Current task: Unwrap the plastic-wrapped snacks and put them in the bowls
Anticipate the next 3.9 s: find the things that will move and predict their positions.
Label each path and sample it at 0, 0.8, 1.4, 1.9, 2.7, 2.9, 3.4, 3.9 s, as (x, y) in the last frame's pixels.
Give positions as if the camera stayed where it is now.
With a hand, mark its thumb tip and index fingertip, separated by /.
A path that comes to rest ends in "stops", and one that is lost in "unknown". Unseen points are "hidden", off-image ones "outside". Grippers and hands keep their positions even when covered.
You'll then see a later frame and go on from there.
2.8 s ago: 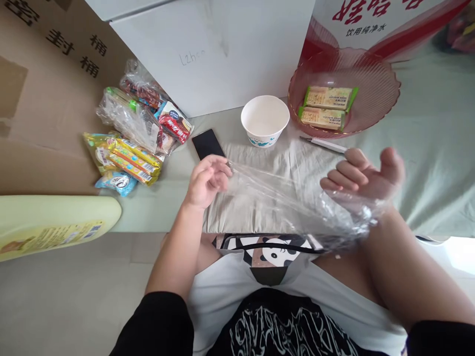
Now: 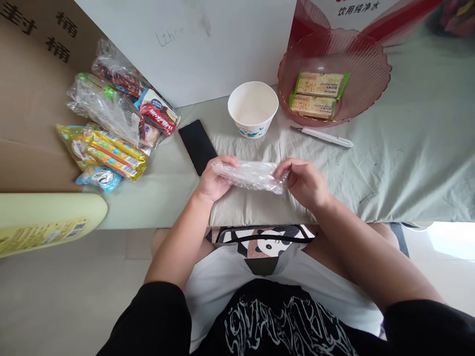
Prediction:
clear plastic wrap: (249, 176) (263, 184) (235, 86) hidden hidden hidden hidden hidden
white paper bowl with blue print: (253, 109) (253, 109) (253, 109) (204, 94) (69, 53) stops
plastic-wrapped red and white snack: (119, 117) (119, 117) (119, 117) (119, 117) (164, 146) (252, 166) (246, 161) (256, 158)
white utility knife: (323, 136) (323, 136) (323, 136) (323, 136) (323, 136) (323, 136) (315, 139) (292, 150)
left hand: (229, 160)/(234, 169) (259, 190)/(266, 175) (233, 100)/(226, 101) unknown
right hand: (283, 164)/(279, 177) (257, 191)/(267, 197) (271, 173)/(269, 175) (282, 163)/(278, 166) (269, 173)/(267, 174) (287, 161)/(284, 152) (312, 153)/(311, 142) (293, 158)/(286, 152)

